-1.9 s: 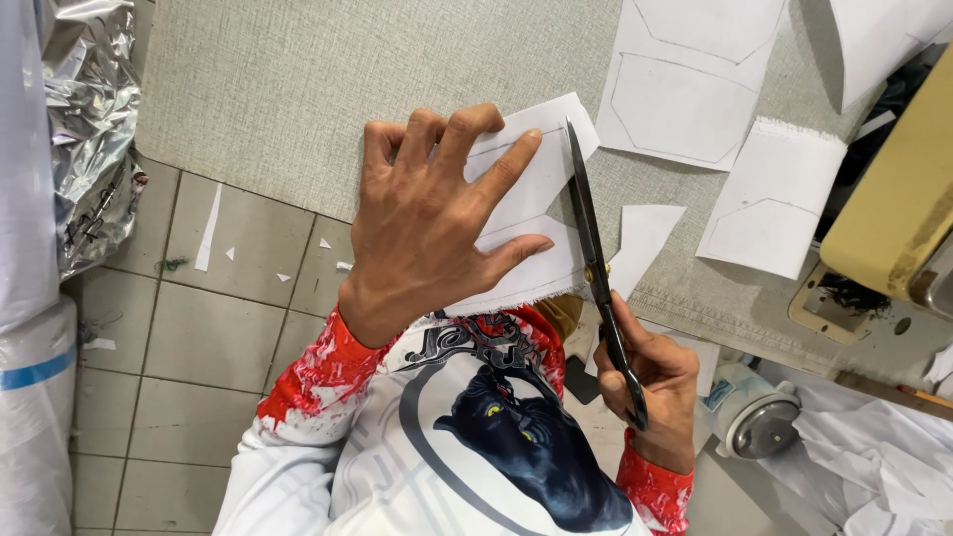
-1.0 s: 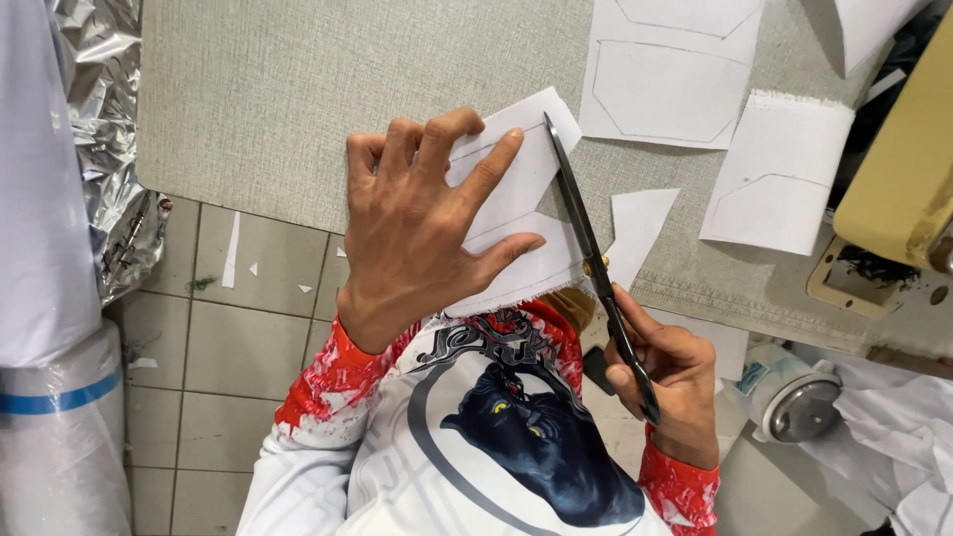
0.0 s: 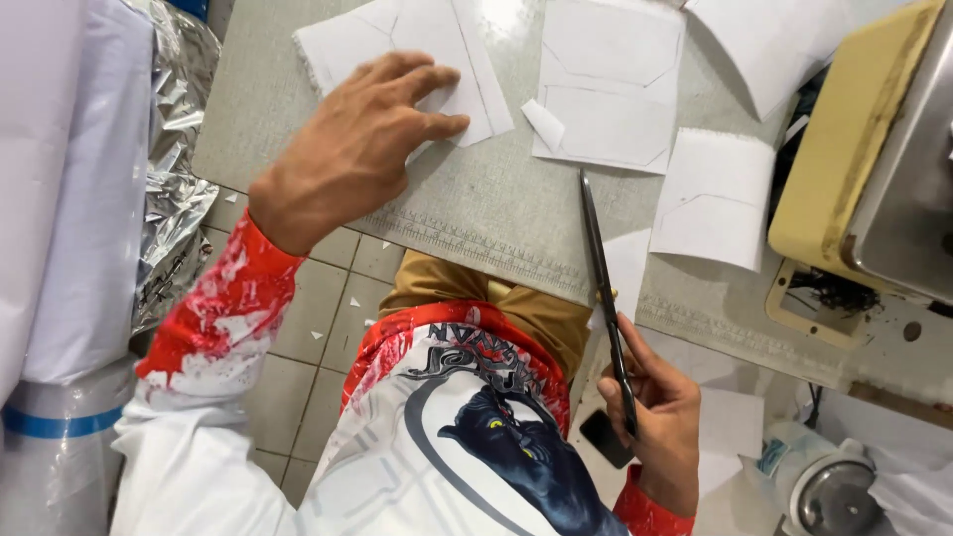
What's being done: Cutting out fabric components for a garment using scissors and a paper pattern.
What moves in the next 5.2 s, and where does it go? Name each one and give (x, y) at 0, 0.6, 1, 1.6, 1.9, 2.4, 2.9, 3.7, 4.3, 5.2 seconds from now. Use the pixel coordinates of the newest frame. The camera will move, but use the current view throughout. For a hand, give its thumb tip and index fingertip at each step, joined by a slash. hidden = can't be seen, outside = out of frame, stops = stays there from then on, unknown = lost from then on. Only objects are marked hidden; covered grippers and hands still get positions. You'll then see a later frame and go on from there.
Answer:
black tailor's scissors: (606, 295) (594, 310) (573, 300) (551, 289) (549, 289) (549, 290) (551, 293) (544, 284) (544, 285) (540, 273)
notched white pattern piece with pencil lines: (405, 67) (411, 106) (412, 133) (419, 131) (417, 129) (416, 130) (416, 128) (417, 123) (418, 121) (425, 121)
left hand: (402, 144)/(465, 121) (461, 171)/(429, 98) (481, 203)/(432, 132) (483, 202)/(437, 127) (483, 194)/(437, 127) (481, 191)/(434, 126) (479, 185)/(436, 124) (484, 188)/(440, 124) stops
right hand: (598, 383)/(626, 317) (592, 408)/(614, 328) (600, 390)/(594, 317) (573, 389)/(575, 315) (570, 388)/(573, 315) (561, 387)/(573, 317) (562, 388)/(575, 318) (555, 380)/(568, 313) (550, 376)/(566, 308) (548, 367)/(561, 299)

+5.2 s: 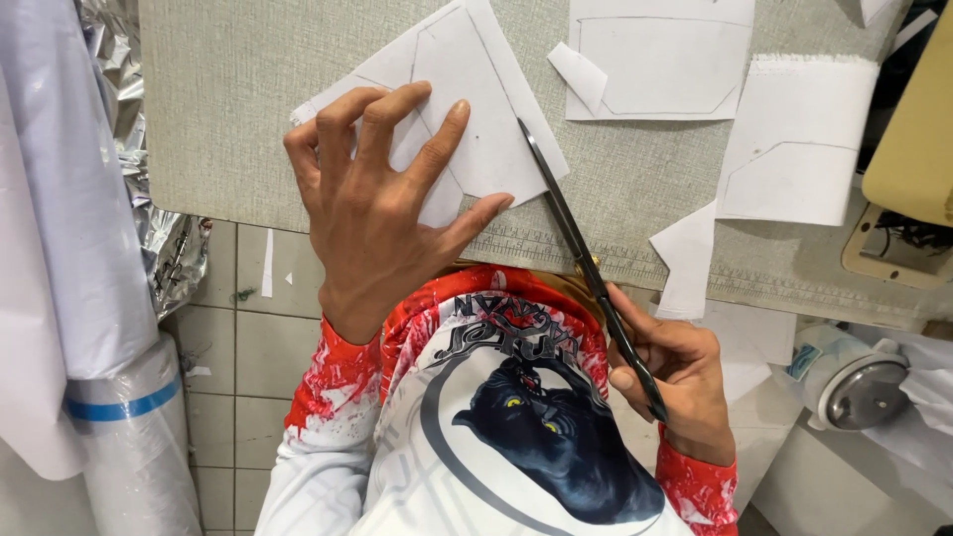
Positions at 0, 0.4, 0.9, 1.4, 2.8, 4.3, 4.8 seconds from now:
black tailor's scissors: (587, 264) (579, 252) (575, 244) (575, 242) (566, 218) (562, 198) (562, 198)
left hand: (519, 194)/(464, 112) (520, 193)/(465, 114) (521, 193)/(470, 113) (521, 191)/(469, 112) (519, 193)/(470, 117) (510, 190)/(477, 121) (510, 190)/(480, 125)
right hand: (608, 376)/(613, 290) (600, 366)/(603, 278) (595, 357)/(599, 270) (593, 357)/(598, 269) (578, 336)/(594, 249) (578, 310)/(585, 225) (577, 309)/(583, 222)

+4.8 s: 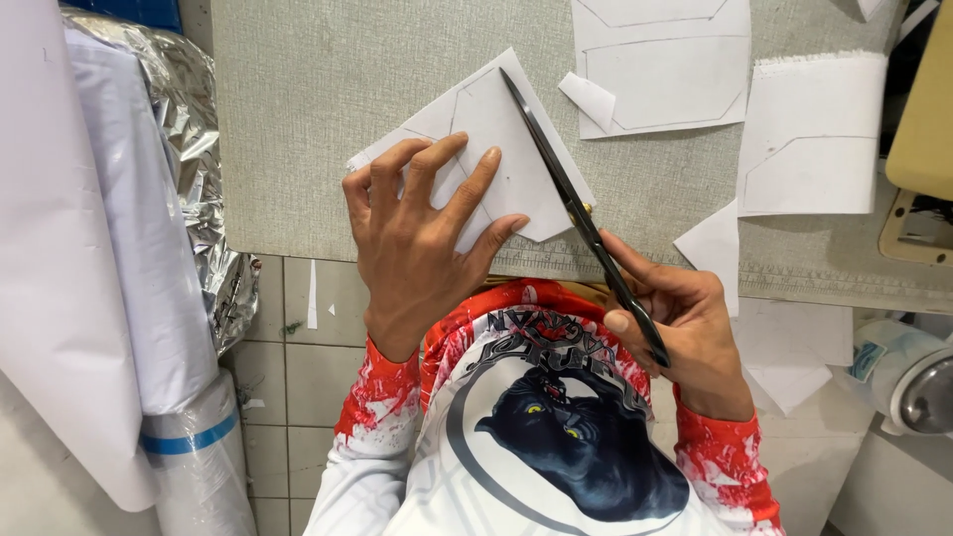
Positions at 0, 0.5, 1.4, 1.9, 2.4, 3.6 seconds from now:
black tailor's scissors: (579, 214) (587, 211) (717, 281) (902, 218) (945, 196) (930, 191)
notched white pattern piece with pencil lines: (471, 158) (459, 164) (442, 99) stops
thin curled white strip offcut: hidden (544, 118) (604, 53) stops
left hand: (529, 212)/(498, 158) (519, 228)/(498, 175) (350, 263)/(346, 260) (466, 243)/(456, 232) (465, 259)/(458, 252) (457, 289)/(447, 285)
right hand: (602, 317)/(602, 235) (606, 307)/(606, 228) (732, 397)/(732, 288) (821, 323)/(914, 241) (869, 304)/(942, 223) (842, 287)/(946, 206)

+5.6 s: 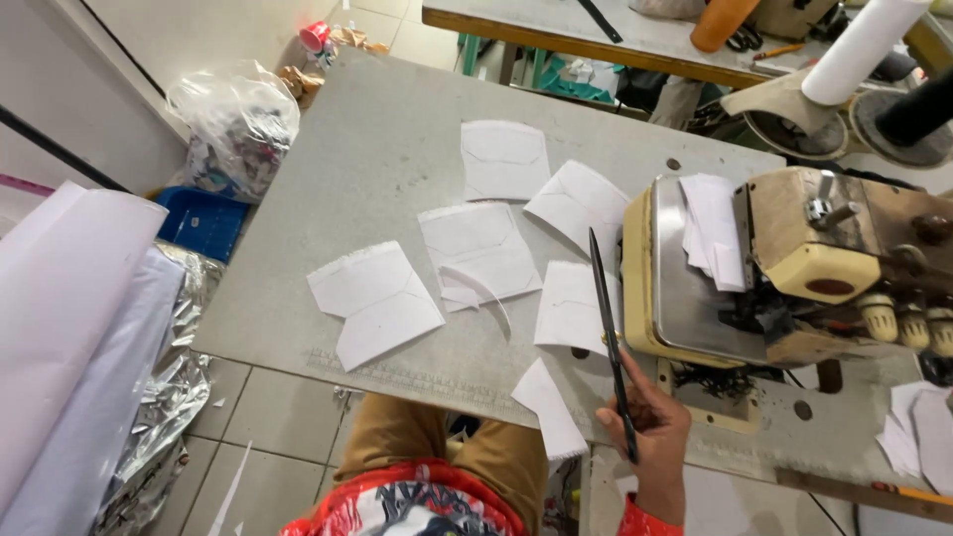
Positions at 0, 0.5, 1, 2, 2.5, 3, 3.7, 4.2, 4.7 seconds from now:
black tailor's scissors: (610, 339) (601, 340) (592, 340) (580, 360) (588, 340) (705, 47) (863, 31) (639, 77) (620, 310)
notched white pattern piece with pencil lines: (375, 302) (375, 302) (375, 302) (386, 311) (392, 195) (539, 162) (700, 90) (433, 1) (457, 11)

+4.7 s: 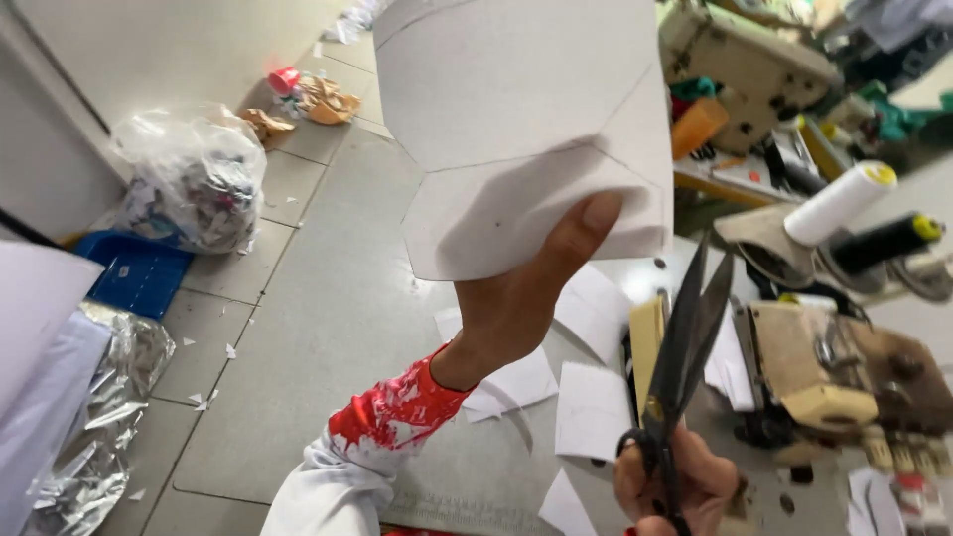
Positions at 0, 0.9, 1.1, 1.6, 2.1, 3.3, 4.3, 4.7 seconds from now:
black tailor's scissors: (660, 414) (660, 470) (659, 478) (658, 480) (646, 481) stops
notched white pattern piece with pencil lines: (529, 127) (643, 217) (654, 230) (655, 231) (655, 226) (667, 223) (678, 237) (670, 237)
left hand: (601, 206)/(582, 162) (696, 313)/(686, 261) (704, 326)/(695, 273) (708, 326)/(695, 276) (698, 314)/(683, 273) (697, 302)/(680, 262) (713, 315)/(701, 276) (707, 314)/(694, 272)
right hand: (676, 446)/(656, 439) outside/(673, 476) outside/(676, 486) outside/(676, 490) outside/(659, 483) outside/(656, 485) outside/(656, 492) outside/(649, 488)

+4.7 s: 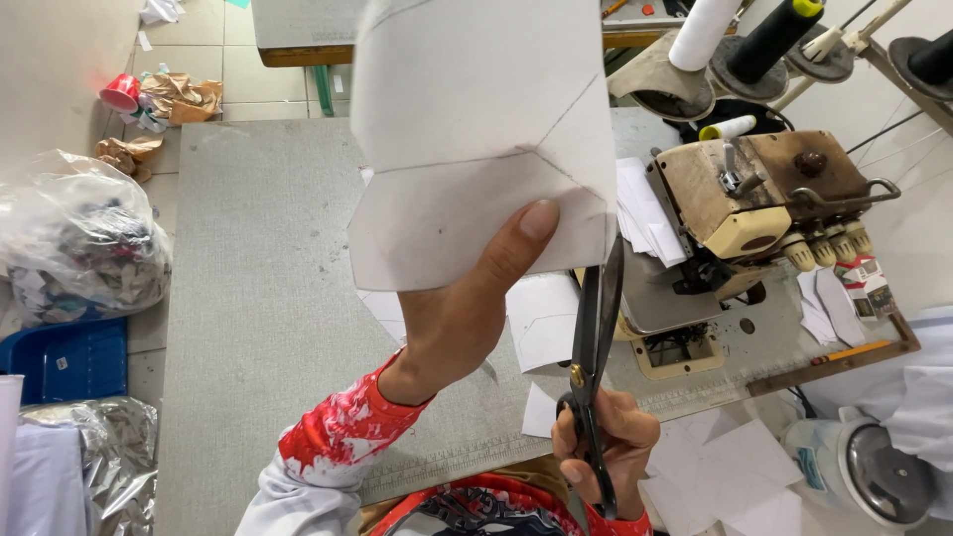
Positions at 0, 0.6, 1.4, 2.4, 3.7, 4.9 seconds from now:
notched white pattern piece with pencil lines: (481, 138) (482, 140) (485, 139) (483, 151) (477, 166) (489, 174)
left hand: (544, 212)/(530, 166) (545, 213)/(532, 164) (550, 214)/(547, 177) (559, 231)/(544, 190) (527, 267)/(569, 256) (553, 280)/(584, 264)
right hand: (565, 459)/(593, 382) (561, 455)/(596, 383) (556, 451)/(589, 380) (551, 440)/(589, 382) (559, 441)/(597, 389) (559, 438)/(598, 386)

